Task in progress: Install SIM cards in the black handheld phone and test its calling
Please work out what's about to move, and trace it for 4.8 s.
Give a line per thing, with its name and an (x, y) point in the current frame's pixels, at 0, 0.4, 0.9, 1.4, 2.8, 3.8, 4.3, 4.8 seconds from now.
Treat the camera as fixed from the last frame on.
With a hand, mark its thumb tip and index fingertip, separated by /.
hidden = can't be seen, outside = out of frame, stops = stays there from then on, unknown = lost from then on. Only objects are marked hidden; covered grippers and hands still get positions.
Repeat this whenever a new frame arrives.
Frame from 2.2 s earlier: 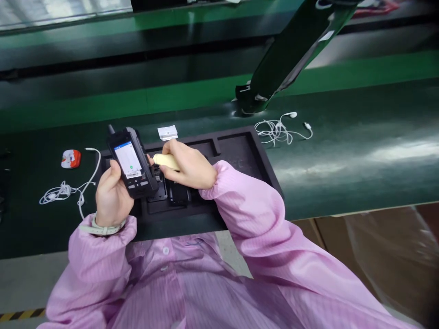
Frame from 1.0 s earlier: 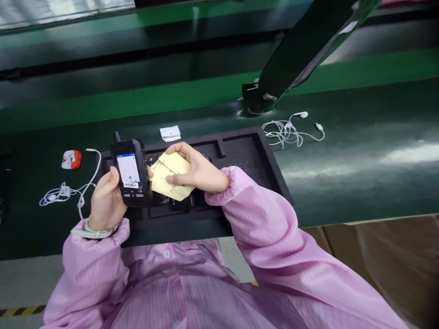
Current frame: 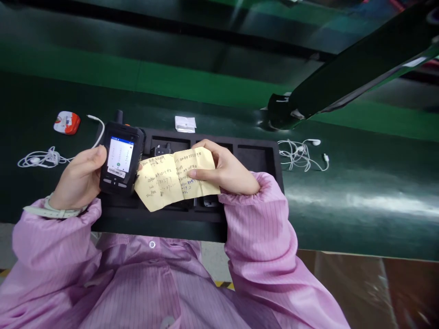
black handheld phone: (122, 159) (132, 159) (114, 148) (134, 155) (128, 155) (139, 181) (142, 183) (143, 183)
yellow handwritten paper note: (176, 178) (177, 175) (154, 171) (158, 174) (156, 171) hidden hidden hidden
left hand: (106, 147)/(117, 143) (122, 148)/(130, 150) (104, 135)/(114, 135) (119, 146)/(134, 144) (113, 142)/(132, 147) (119, 177)/(138, 176) (123, 181)/(137, 190) (122, 180)/(131, 204)
right hand: (186, 177)/(189, 156) (184, 172)/(193, 150) (192, 158)/(190, 135) (164, 168)/(157, 147) (156, 180)/(161, 129) (147, 185)/(153, 131) (148, 174)/(153, 131) (144, 185)/(155, 132)

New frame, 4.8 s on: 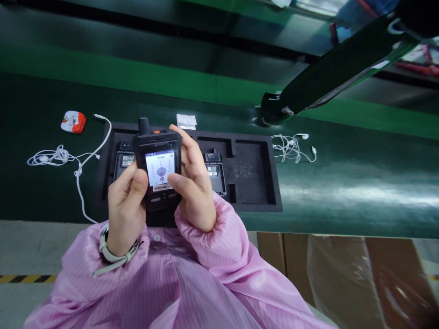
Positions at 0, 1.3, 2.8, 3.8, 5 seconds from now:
left hand: (143, 167)/(149, 190) (144, 164)/(150, 186) (148, 166)/(162, 167) (149, 166)/(162, 166) (149, 165)/(157, 178)
right hand: (160, 173)/(169, 126) (155, 174)/(167, 126) (172, 155)/(174, 132) (172, 159)/(172, 131) (176, 166)/(170, 129)

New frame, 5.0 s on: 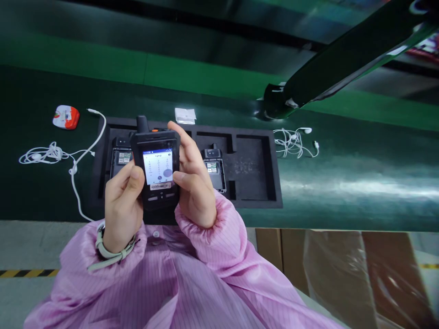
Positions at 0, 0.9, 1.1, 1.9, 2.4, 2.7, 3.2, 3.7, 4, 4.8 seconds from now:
yellow handwritten paper note: hidden hidden hidden hidden hidden hidden hidden (175, 175) (175, 178) (176, 164)
left hand: (144, 165)/(153, 178) (145, 167)/(149, 186) (144, 166)/(148, 190) (145, 165)/(152, 183) (144, 165)/(154, 185) (143, 165)/(157, 176) (144, 165)/(143, 189) (144, 169)/(142, 190) (145, 168)/(143, 190) (147, 171)/(143, 195)
right hand: (172, 165)/(166, 125) (161, 165)/(167, 125) (155, 162)/(168, 127) (159, 170)/(165, 124) (164, 170)/(168, 123) (165, 173)/(169, 123) (187, 162)/(190, 145) (168, 171)/(169, 165) (166, 171)/(168, 175) (172, 170)/(175, 180)

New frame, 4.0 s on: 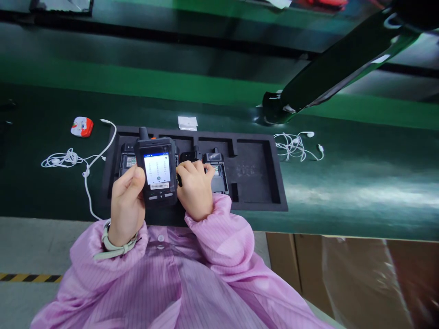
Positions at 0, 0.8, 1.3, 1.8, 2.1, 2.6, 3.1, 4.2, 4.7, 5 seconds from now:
black handheld phone: (158, 172) (159, 174) (155, 181) (141, 196) (136, 207) (121, 204) (158, 182) (134, 179) (129, 180) (129, 181)
yellow handwritten paper note: (178, 178) (178, 165) (179, 161) (183, 186) (181, 197) (148, 198) (178, 180) (173, 179) stops
left hand: (151, 166)/(148, 186) (153, 168)/(148, 191) (149, 172)/(145, 191) (126, 186)/(139, 186) (120, 196)/(134, 194) (106, 198)/(122, 196) (151, 176)/(152, 193) (120, 173)/(133, 174) (114, 175)/(131, 163) (114, 175)/(132, 163)
right hand: (171, 173)/(172, 177) (176, 172)/(178, 181) (181, 175)/(181, 184) (204, 192)/(204, 193) (210, 202)/(213, 202) (204, 187)/(202, 173) (171, 177)/(184, 160) (193, 173)/(198, 170) (196, 170)/(203, 162) (197, 171)/(203, 163)

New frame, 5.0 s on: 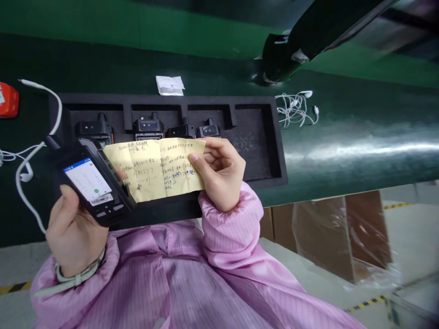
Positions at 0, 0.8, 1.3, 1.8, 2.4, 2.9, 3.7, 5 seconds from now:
black handheld phone: (91, 183) (93, 182) (93, 182) (96, 182) (96, 183) (91, 187) (92, 189) (96, 194)
yellow handwritten paper note: (158, 168) (160, 168) (158, 166) (154, 167) (155, 171) (154, 172) (154, 173) (130, 183)
left hand: (61, 180)/(91, 156) (63, 177)/(92, 155) (63, 177)/(90, 154) (67, 178)/(97, 158) (66, 181)/(96, 165) (61, 182)/(91, 165) (66, 187)/(93, 172) (74, 191)/(88, 203)
right hand: (188, 155)/(195, 143) (190, 154)/(197, 145) (189, 156)/(200, 133) (189, 157)/(184, 149) (175, 193)/(164, 187) (163, 202)/(146, 186) (166, 195)/(159, 187) (142, 189)/(147, 138)

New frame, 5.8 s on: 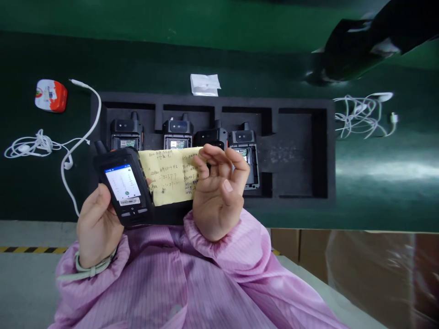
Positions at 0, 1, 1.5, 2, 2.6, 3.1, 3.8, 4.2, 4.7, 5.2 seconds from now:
left hand: (107, 179)/(125, 180) (109, 180)/(114, 204) (110, 184)/(114, 204) (117, 183)/(125, 195) (116, 184)/(125, 196) (116, 182)/(125, 195) (115, 181)/(119, 201) (114, 181)/(120, 200) (115, 182)/(124, 192) (117, 183)/(119, 206)
right hand: (220, 182)/(223, 153) (210, 191)/(214, 183) (208, 190)/(212, 184) unknown

